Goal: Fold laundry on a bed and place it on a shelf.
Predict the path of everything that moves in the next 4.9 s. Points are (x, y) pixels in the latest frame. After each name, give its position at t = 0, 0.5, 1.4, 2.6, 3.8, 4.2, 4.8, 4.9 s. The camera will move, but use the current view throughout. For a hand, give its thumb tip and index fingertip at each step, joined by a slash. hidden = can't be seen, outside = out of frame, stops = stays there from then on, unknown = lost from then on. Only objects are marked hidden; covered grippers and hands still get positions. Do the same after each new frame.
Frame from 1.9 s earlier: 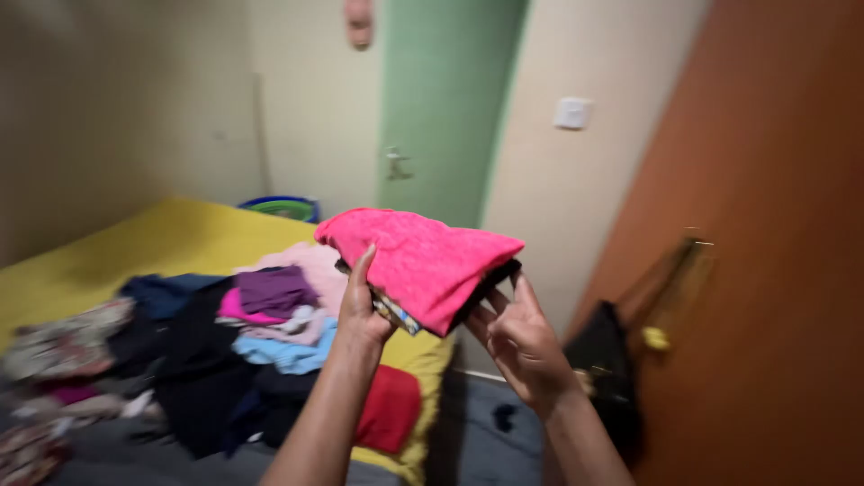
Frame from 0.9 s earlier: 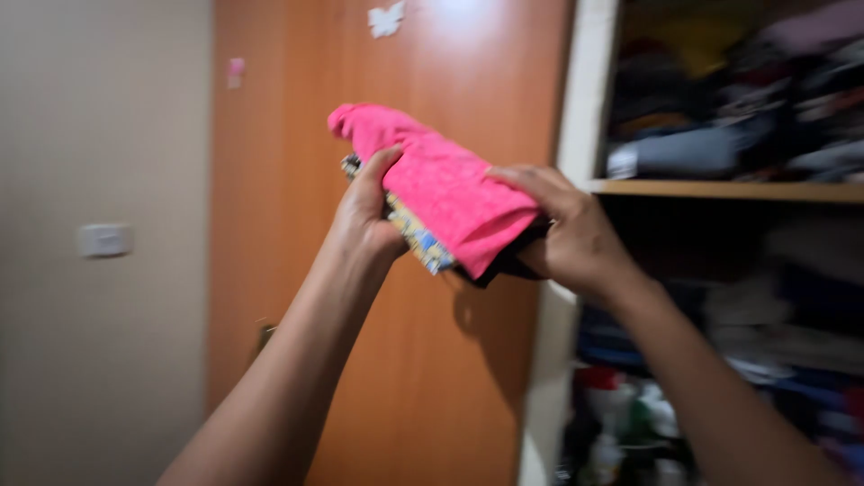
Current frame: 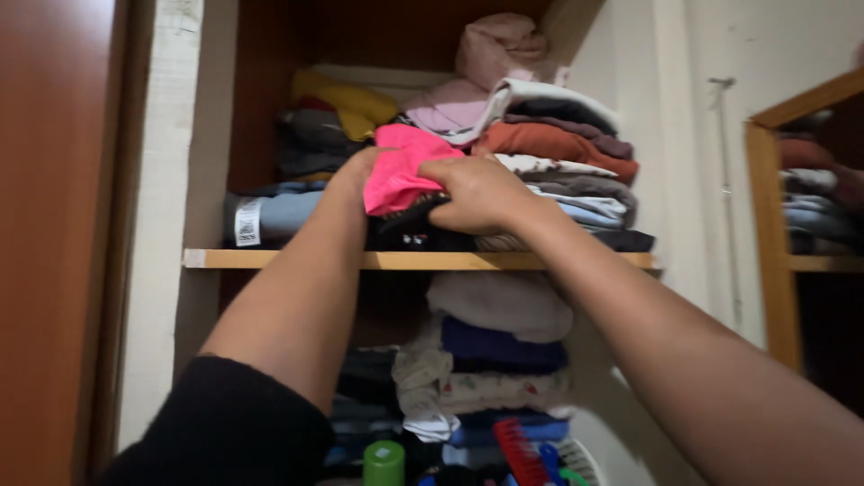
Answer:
stack of folded clothes with bright pink top: (408, 178) (427, 200) (452, 209) (448, 220) (444, 219) (408, 237) hidden hidden
left hand: (400, 178)/(421, 179) (418, 185)/(392, 163) (460, 198)/(468, 211) (435, 251)/(415, 237) (428, 255)/(433, 234) (358, 275)/(363, 236) unknown
right hand: (437, 213)/(424, 180) (442, 242)/(419, 200) (432, 176)/(436, 201) (418, 223)/(408, 222) (400, 223)/(394, 227) (391, 217)/(402, 209) unknown

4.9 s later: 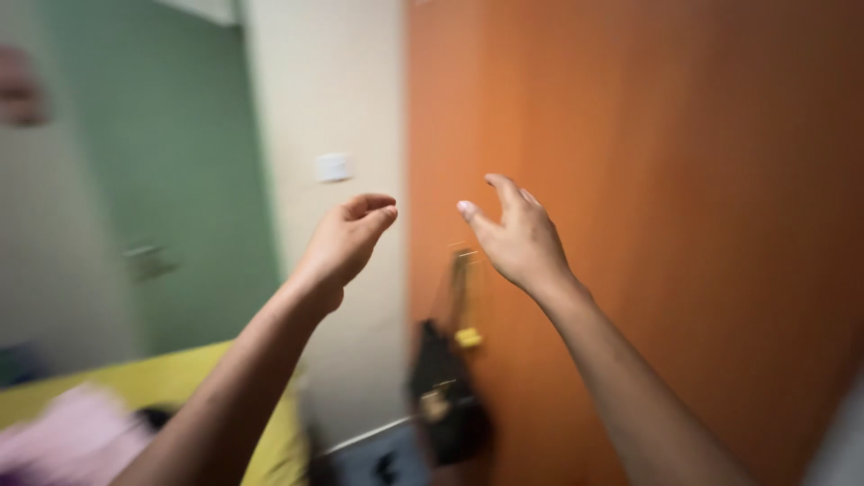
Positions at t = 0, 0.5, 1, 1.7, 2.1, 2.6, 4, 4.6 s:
folded red garment: hidden outside outside outside outside outside (600, 456) (643, 480)
left hand: (392, 209)/(394, 202) (29, 460)/(47, 452) outside outside outside outside/(257, 475) outside/(542, 435) outside/(623, 450)
right hand: (464, 206)/(495, 177) (214, 423)/(239, 390) outside outside outside (271, 473)/(274, 478) unknown

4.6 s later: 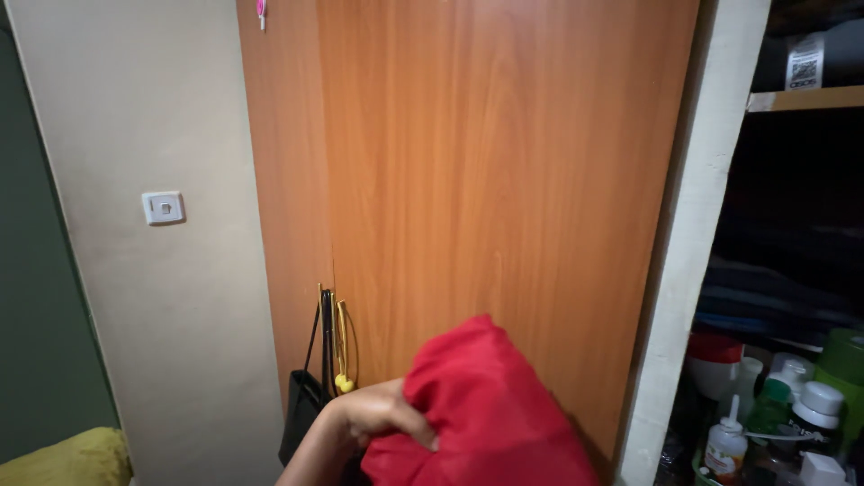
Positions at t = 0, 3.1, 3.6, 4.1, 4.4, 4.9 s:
folded red garment: (479, 418) (423, 412) (409, 420) (402, 421) (382, 423) (360, 431)
right hand: (519, 377)/(477, 377) (451, 381)/(440, 375) (445, 391)/(432, 389) (441, 393)/(430, 389) (425, 387)/(416, 377) (399, 389)/(388, 380)

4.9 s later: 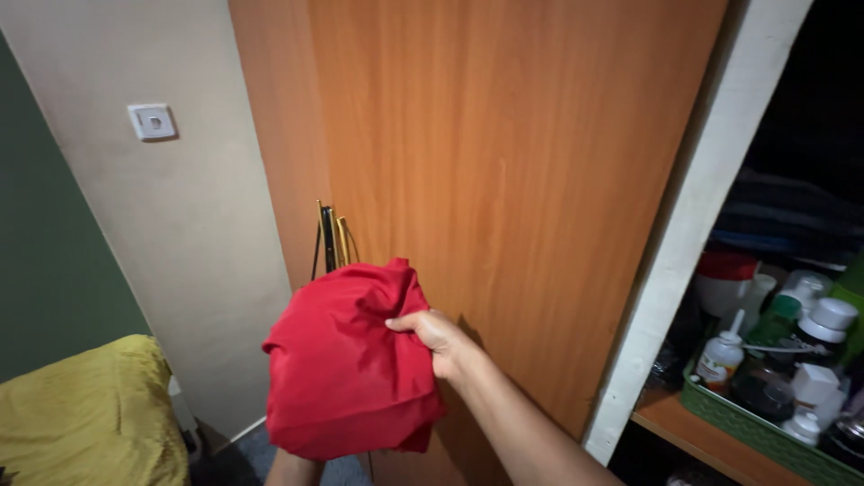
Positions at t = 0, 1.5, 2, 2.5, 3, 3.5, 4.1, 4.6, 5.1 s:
folded red garment: (351, 362) (357, 354) (371, 356) (387, 332) (457, 262) outside hidden hidden hidden
left hand: (317, 377)/(345, 364) (295, 336)/(329, 326) (309, 323)/(356, 316) (340, 321)/(354, 307) (403, 251)/(428, 235) outside unknown
right hand: (390, 323)/(378, 313) (380, 309)/(366, 310) (391, 307)/(384, 302) (404, 289)/(398, 280) (494, 192)/(479, 185) outside unknown

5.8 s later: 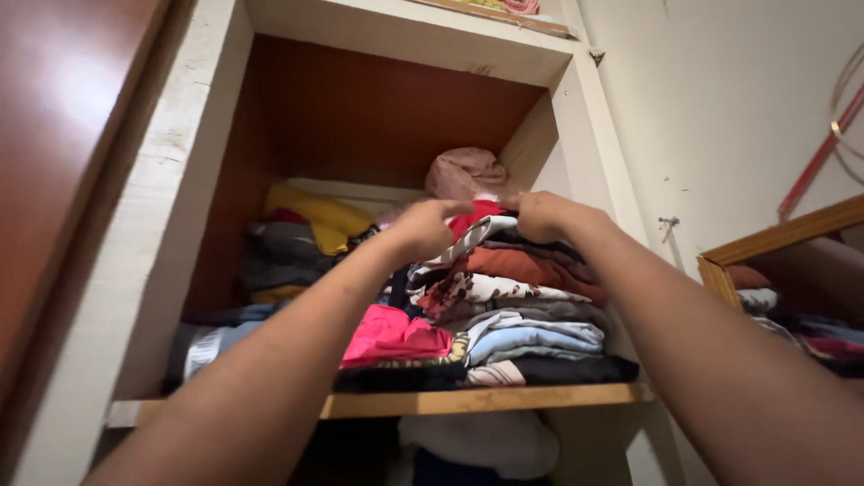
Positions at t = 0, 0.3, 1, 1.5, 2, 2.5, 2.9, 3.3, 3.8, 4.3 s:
folded red garment: (475, 216) (513, 216) hidden hidden hidden hidden hidden hidden hidden hidden
left hand: (462, 245)/(472, 210) (389, 230)/(419, 199) outside unknown
right hand: (523, 225)/(499, 208) (510, 246)/(494, 212) outside unknown

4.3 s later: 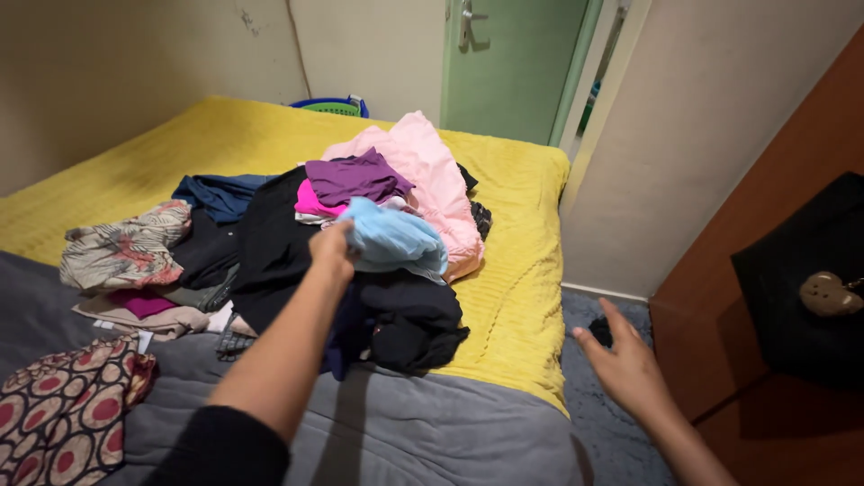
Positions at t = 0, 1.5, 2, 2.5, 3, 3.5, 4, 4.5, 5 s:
light blue shirt: (393, 240) (478, 443) (480, 466) (449, 447) (443, 444) (462, 448) (497, 338) (547, 406) (556, 393)
left hand: (353, 223)/(351, 223) (400, 271)/(388, 269) (342, 480)/(367, 434) (356, 351)/(353, 363) (333, 370)/(317, 367) (347, 384)/(351, 386) (339, 193)/(361, 202) (558, 243)/(570, 254) (533, 272)/(548, 274)
right hand: (575, 331)/(607, 300) (614, 358)/(632, 360) outside (509, 478)/(511, 469) (509, 464)/(494, 458) (479, 433)/(478, 422) (686, 269)/(688, 247) (512, 284)/(504, 270) (582, 240)/(568, 234)

